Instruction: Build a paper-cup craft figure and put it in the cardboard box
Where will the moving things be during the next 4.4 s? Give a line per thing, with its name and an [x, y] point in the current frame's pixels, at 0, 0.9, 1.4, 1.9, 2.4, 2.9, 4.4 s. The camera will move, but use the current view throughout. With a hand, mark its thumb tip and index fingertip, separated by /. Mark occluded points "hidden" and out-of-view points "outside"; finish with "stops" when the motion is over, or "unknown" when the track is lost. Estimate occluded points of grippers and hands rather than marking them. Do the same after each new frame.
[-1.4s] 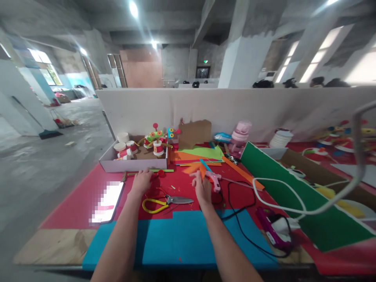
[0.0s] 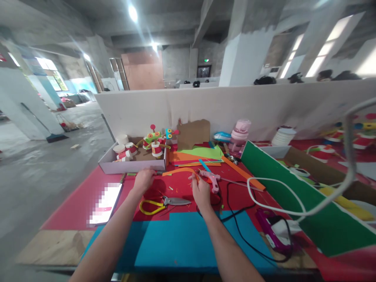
yellow-handled scissors: [164, 204] [164, 204] [164, 204] [165, 203] [155, 188] [155, 183] [155, 183]
left hand: [155, 177]/[157, 177] [158, 174]/[159, 174] [150, 179]/[155, 179] [155, 204]/[163, 196] [146, 193]/[152, 184] [155, 199]/[160, 195] [167, 208]/[171, 205]

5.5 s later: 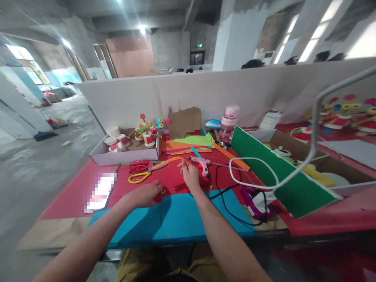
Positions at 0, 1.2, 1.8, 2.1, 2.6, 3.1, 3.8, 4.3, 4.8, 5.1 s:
orange paper strip: [171, 160] [156, 182] [169, 182] [168, 182] [163, 182] [169, 186] [168, 193] [166, 183] [166, 185] [166, 187]
white and silver pen: [182, 170] [196, 182] [193, 175] [199, 172] [204, 181] stops
left hand: [157, 201]/[164, 194] [160, 236]/[169, 235] [156, 180]/[159, 179] [153, 181]/[160, 174] [157, 183]/[161, 183] [159, 192]/[166, 190] [195, 206]/[201, 191] [161, 188]/[164, 183] [161, 186]/[162, 189] [161, 187]/[162, 190]
right hand: [183, 160]/[178, 167] [170, 183]/[172, 184] [185, 187]/[181, 182] [204, 186]/[192, 179] [169, 181]/[166, 182] [180, 179]/[177, 180] [178, 166]/[175, 167] [171, 184]/[171, 184] [170, 188]/[170, 187] [172, 188]/[172, 188]

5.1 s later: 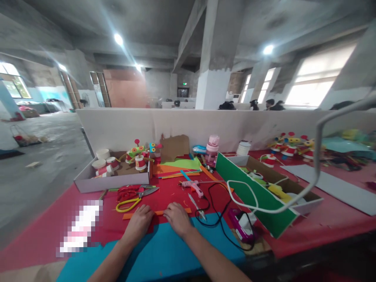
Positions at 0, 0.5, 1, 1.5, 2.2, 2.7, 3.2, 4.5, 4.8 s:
orange paper strip: [158, 213] [158, 214] [162, 225] [163, 223] [157, 215] stops
left hand: [153, 214]/[154, 217] [152, 216]/[152, 219] [154, 228]/[155, 233] [155, 227]/[156, 231] [151, 220]/[152, 224] [151, 216]/[152, 219] [150, 216]/[151, 219] [149, 214]/[149, 217] [148, 214]/[149, 216]
right hand: [165, 214]/[165, 215] [168, 215]/[166, 212] [196, 191]/[190, 191] [200, 190]/[194, 191] [166, 212]/[163, 208] [161, 217]/[161, 217] [162, 215]/[165, 217] [161, 210]/[167, 214] [162, 210]/[167, 214]

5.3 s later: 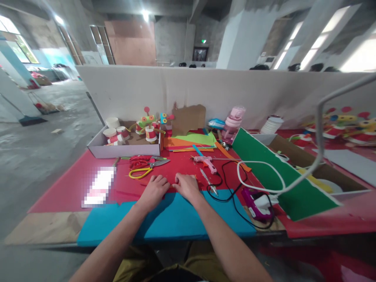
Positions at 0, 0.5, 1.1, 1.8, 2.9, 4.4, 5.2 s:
orange paper strip: [171, 186] [172, 185] [168, 186] [169, 187] [161, 163] [171, 168] [172, 168]
left hand: [167, 188]/[169, 189] [166, 187]/[168, 188] [159, 183]/[163, 183] [165, 184]/[168, 184] [165, 160]/[162, 162] [171, 170]/[168, 173] [170, 170]/[168, 173]
right hand: [173, 184]/[177, 182] [173, 185]/[177, 182] [173, 185]/[175, 183] [173, 187]/[173, 186] [179, 157]/[175, 162] [175, 164]/[173, 163] [176, 163]/[174, 163]

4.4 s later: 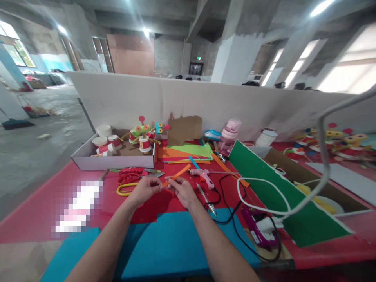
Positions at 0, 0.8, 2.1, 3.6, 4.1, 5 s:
right hand: [169, 180]/[168, 178] [170, 178]/[168, 178] [173, 178]/[172, 176] [178, 174]/[180, 174] [183, 172]/[184, 172] [166, 179]/[168, 183]

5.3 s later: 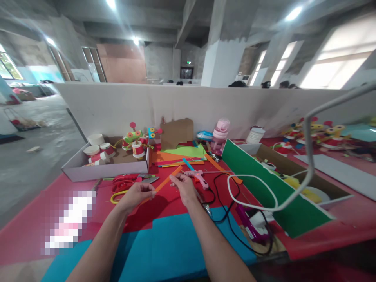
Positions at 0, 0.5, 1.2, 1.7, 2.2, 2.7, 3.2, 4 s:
orange paper strip: [158, 188] [150, 185] [157, 190] [154, 187] [155, 181] [158, 182] [158, 181] [137, 175]
left hand: [158, 192]/[155, 196] [152, 186]/[150, 188] [153, 179]/[154, 181] [153, 185]/[152, 184] [158, 182]/[156, 182] [159, 183]/[158, 183] [160, 184]/[159, 183] [141, 176]/[140, 178]
right hand: [171, 176]/[173, 180] [187, 167]/[185, 168] [156, 187]/[156, 190] [156, 191]/[153, 195] [160, 182]/[159, 181] [161, 181]/[160, 181] [162, 180]/[162, 182] [169, 180]/[176, 163]

